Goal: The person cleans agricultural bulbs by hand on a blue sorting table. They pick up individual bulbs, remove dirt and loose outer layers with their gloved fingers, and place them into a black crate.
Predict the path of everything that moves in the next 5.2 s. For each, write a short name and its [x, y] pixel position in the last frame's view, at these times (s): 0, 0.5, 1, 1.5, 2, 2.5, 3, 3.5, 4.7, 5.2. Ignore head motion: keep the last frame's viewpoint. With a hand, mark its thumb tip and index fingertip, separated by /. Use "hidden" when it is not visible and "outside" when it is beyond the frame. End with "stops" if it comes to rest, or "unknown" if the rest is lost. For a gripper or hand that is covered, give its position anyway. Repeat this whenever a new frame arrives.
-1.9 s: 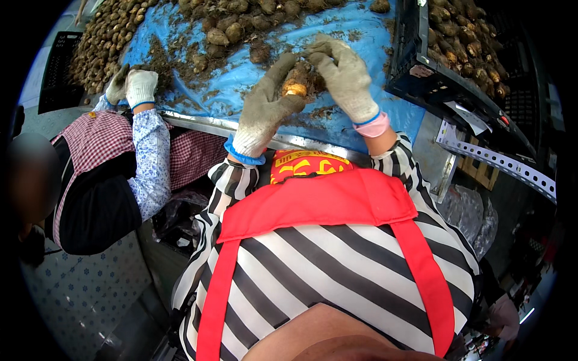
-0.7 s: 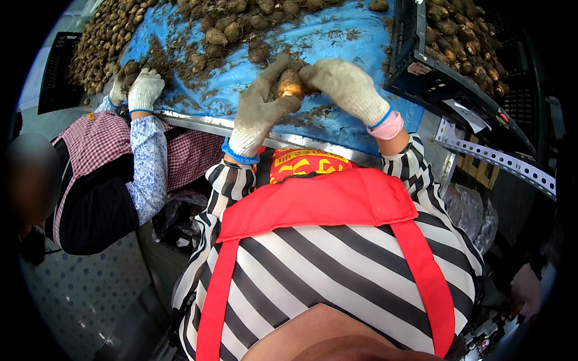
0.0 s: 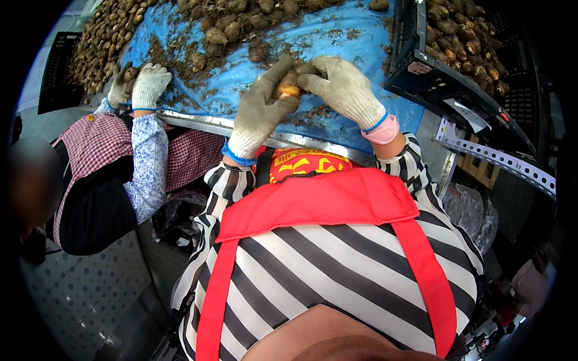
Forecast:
left hand: [295, 100]/[283, 62] [295, 99]/[280, 61] [281, 88]/[285, 62] [285, 86]/[288, 61] [284, 84]/[291, 62] [285, 80]/[280, 59] [277, 83]/[294, 69] [273, 79]/[302, 71] [290, 86]/[299, 71] [284, 84]/[298, 70]
right hand: [301, 79]/[306, 73] [303, 88]/[307, 82] [293, 96]/[288, 64] [304, 77]/[298, 65] [316, 61]/[310, 56] [307, 81]/[307, 76] [294, 80]/[287, 64] [310, 62]/[305, 56] [314, 97]/[313, 88] [322, 71]/[312, 64]

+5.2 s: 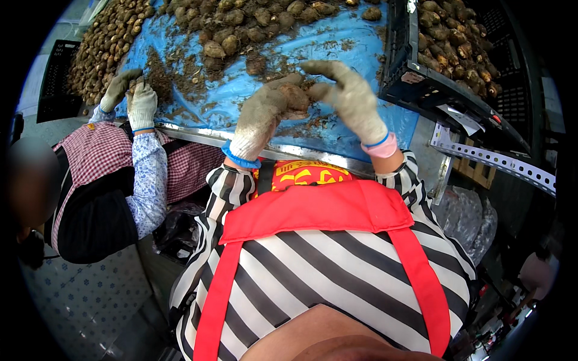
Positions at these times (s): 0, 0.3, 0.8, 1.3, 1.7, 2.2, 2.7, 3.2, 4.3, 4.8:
brown taro bulb with a pale orange tip: [294, 97] [293, 95] [295, 95] [290, 90] [294, 95] [287, 93] [291, 91] [285, 86] hidden hidden
left hand: [283, 96]/[296, 82] [291, 94]/[289, 82] [291, 97]/[287, 83] [280, 92]/[283, 69] [292, 93]/[288, 82] [263, 79]/[264, 65] [281, 96]/[288, 74] [277, 88]/[283, 72] [190, 56]/[203, 46] [192, 53]/[204, 45]
right hand: [320, 83]/[310, 75] [304, 81]/[305, 73] [305, 80]/[306, 74] [292, 106]/[301, 92] [288, 113]/[305, 100] [287, 106]/[294, 96] [300, 96]/[291, 111] [324, 82]/[316, 85] [345, 81]/[341, 78] [339, 85]/[338, 83]

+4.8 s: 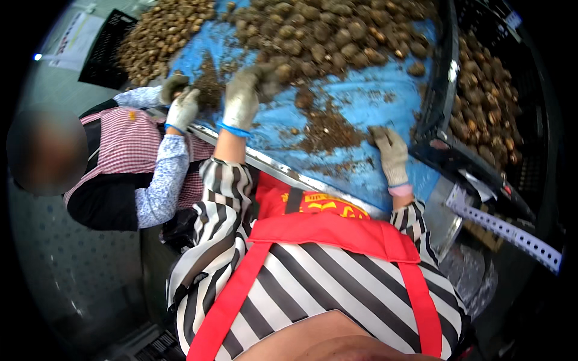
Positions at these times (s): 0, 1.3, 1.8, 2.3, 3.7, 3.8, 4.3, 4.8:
round hairy brown taro bulb: [304, 98] [313, 94] [339, 112] [340, 119] [364, 110] [362, 110] [373, 118] [384, 125]
left hand: [257, 68]/[269, 63] [319, 106]/[308, 83] [338, 126]/[335, 94] [345, 131]/[336, 103] [352, 119]/[348, 88] [352, 120]/[348, 89] [346, 109]/[345, 89] [358, 114]/[355, 91]
right hand: [379, 135]/[378, 132] [354, 115]/[349, 111] [352, 110]/[352, 103] [352, 108]/[354, 107] [358, 142]/[363, 132] [374, 130]/[379, 120] [360, 114]/[363, 104] [355, 120]/[365, 122]

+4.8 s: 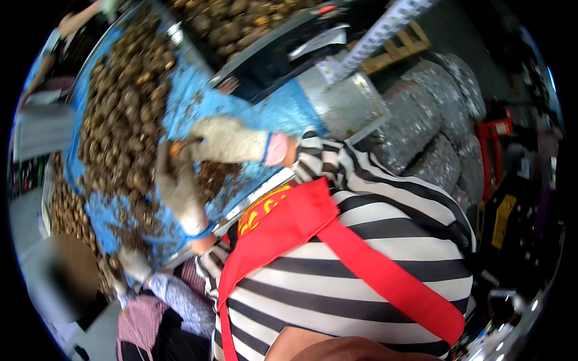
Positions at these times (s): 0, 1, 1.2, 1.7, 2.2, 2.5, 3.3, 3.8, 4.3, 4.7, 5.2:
round hairy brown taro bulb: [182, 151] [189, 154] [195, 156] [188, 153] [191, 153] [186, 157] [179, 156] [189, 156] [183, 158] [185, 161] [188, 162]
left hand: [180, 155]/[164, 144] [186, 168]/[179, 145] [191, 167]/[184, 144] [195, 165]/[174, 144] [200, 163]/[173, 147] [194, 166]/[173, 151] [188, 164]/[166, 152] [189, 164]/[173, 150] [188, 167]/[173, 148] [190, 171]/[172, 150] [196, 162]/[173, 155]
right hand: [187, 157]/[199, 143] [196, 147]/[190, 135] [205, 132]/[203, 128] [199, 154]/[202, 139] [200, 151]/[202, 141] [212, 158]/[211, 150] [206, 144]/[205, 138] [204, 150]/[205, 141] [196, 155]/[187, 144] [197, 151]/[187, 141] [204, 155]/[198, 149]

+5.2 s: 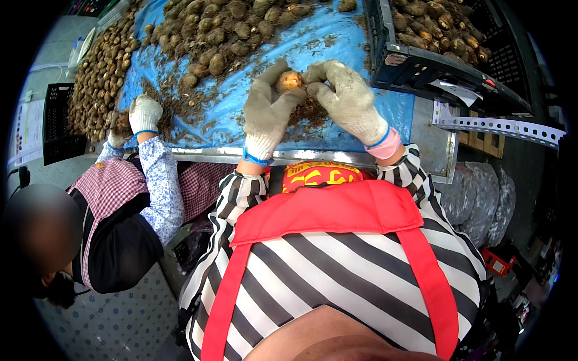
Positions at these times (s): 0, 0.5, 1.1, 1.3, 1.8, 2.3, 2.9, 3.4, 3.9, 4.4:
round hairy brown taro bulb: [290, 83] [289, 79] [277, 77] [280, 76] [274, 78] [271, 75] [280, 79] [281, 80] [288, 83] [294, 86]
left hand: [298, 89]/[276, 66] [288, 81]/[284, 61] [261, 82]/[276, 64] [270, 82]/[276, 63] [259, 80]/[275, 65] [265, 86]/[271, 58] [283, 88]/[276, 59] [288, 91]/[275, 60] [297, 97]/[277, 63] [298, 99]/[282, 63]
right hand: [311, 89]/[309, 80] [305, 83]/[303, 68] [314, 85]/[312, 74] [304, 87]/[301, 70] [308, 98]/[302, 84] [314, 86]/[311, 74] [316, 81]/[313, 71] [309, 75]/[308, 66] [306, 77]/[302, 63] [310, 69]/[307, 65]

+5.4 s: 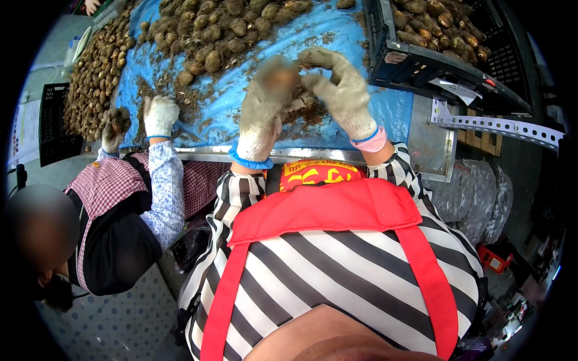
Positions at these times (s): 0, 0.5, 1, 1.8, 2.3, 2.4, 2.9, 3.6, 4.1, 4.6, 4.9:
round hairy brown taro bulb: [282, 79] [282, 83] [284, 82] [293, 86] [289, 85] [288, 84] [300, 87] [295, 87] [293, 89] [289, 90] [287, 91]
left hand: [283, 92]/[278, 64] [268, 87]/[277, 62] [273, 84]/[280, 60] [285, 88]/[299, 73] [261, 78]/[288, 65] [263, 75]/[286, 60] [303, 87]/[303, 61] [300, 97]/[287, 61] [303, 103]/[280, 57] [298, 104]/[275, 57] [296, 106]/[278, 57]
right hand: [307, 76]/[305, 62] [317, 73]/[314, 66] [318, 73]/[316, 66] [298, 87]/[290, 69] [313, 76]/[310, 59] [303, 84]/[302, 64] [310, 63]/[303, 58] [310, 70]/[306, 59] [316, 66]/[311, 58] [313, 69]/[312, 59] [307, 83]/[305, 72]

